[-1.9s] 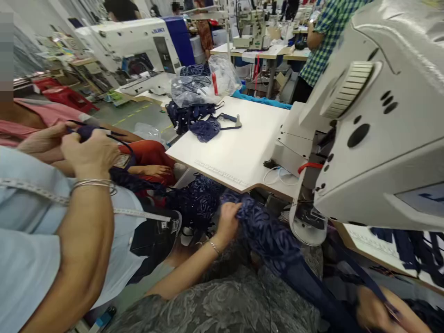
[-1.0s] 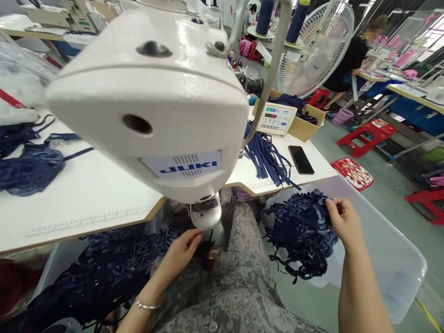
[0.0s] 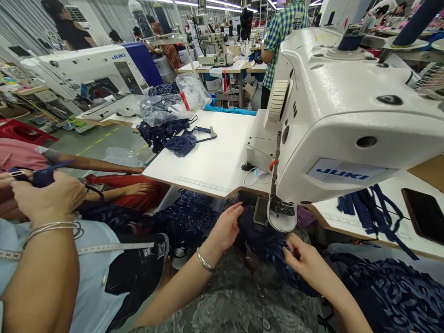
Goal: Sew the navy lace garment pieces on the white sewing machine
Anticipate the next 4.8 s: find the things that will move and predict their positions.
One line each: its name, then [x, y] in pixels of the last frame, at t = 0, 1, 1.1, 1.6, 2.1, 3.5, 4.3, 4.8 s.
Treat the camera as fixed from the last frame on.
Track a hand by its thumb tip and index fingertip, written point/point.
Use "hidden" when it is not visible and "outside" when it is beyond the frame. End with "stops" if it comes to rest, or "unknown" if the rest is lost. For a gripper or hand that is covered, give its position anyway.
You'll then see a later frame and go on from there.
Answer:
navy lace garment piece: [267, 243] [293, 245] [294, 247] [296, 245] [296, 245] [295, 244] [304, 242] [293, 251]
left hand: [244, 205]/[246, 203] [274, 219]/[272, 199] [276, 224]/[282, 207] [274, 231]/[286, 218] [271, 228]/[283, 214] [276, 230]/[279, 213] [253, 216]/[256, 217] [272, 237]/[288, 225]
right hand: [284, 247]/[293, 255] [296, 221]/[301, 232] [293, 215]/[300, 225] [299, 214]/[293, 208] [295, 206]/[292, 216] [295, 208]/[288, 205] [318, 232]/[316, 235] [289, 212]/[293, 212]

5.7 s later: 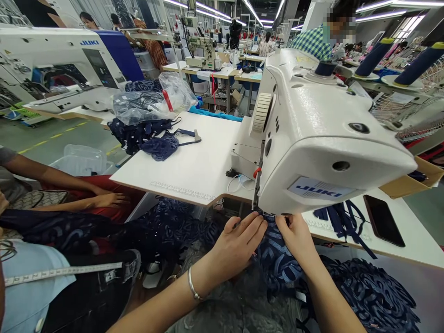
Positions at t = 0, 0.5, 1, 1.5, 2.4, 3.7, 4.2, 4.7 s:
navy lace garment piece: [277, 259] [272, 243] [270, 246] [277, 252] [279, 250] [278, 246] stops
navy elastic strap: hidden hidden hidden [333, 204] [300, 218] hidden hidden hidden
left hand: [253, 242]/[267, 225] [256, 248]/[265, 232] [257, 245]/[265, 229] [250, 240]/[263, 236] [273, 245]/[272, 228] [266, 249]/[278, 238] [263, 247]/[279, 236] [264, 247]/[280, 236]

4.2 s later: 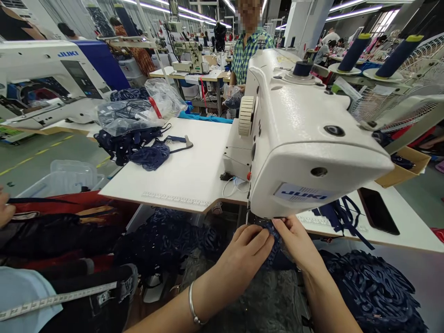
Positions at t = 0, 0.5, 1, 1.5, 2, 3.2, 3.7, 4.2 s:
left hand: [260, 252]/[275, 238] [261, 252]/[276, 238] [270, 248]/[272, 229] [271, 248]/[273, 227] [273, 250]/[272, 230] [267, 255]/[270, 238] [268, 256]/[271, 237] [267, 252]/[274, 237]
right hand: [272, 216]/[273, 216] [273, 217]/[274, 217] [271, 207]/[267, 201] [270, 208]/[264, 210] [269, 211]/[265, 208] [268, 218]/[269, 212] [268, 218]/[272, 219] [271, 214]/[273, 216]

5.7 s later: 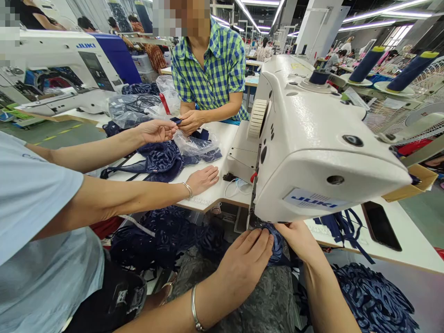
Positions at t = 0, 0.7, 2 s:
left hand: [265, 254]/[274, 239] [270, 251]/[272, 231] [273, 247]/[269, 227]

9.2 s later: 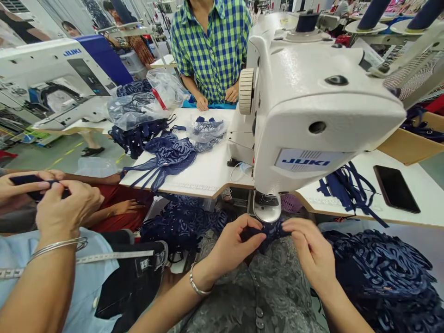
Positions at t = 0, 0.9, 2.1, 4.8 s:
navy lace garment piece: [269, 233] [270, 235] [271, 241] [259, 221]
navy elastic strap: [283, 230] [296, 226] [298, 232] hidden
left hand: [263, 236]/[260, 233] [272, 229]/[268, 232] [268, 231]/[269, 237] [273, 227]/[263, 221]

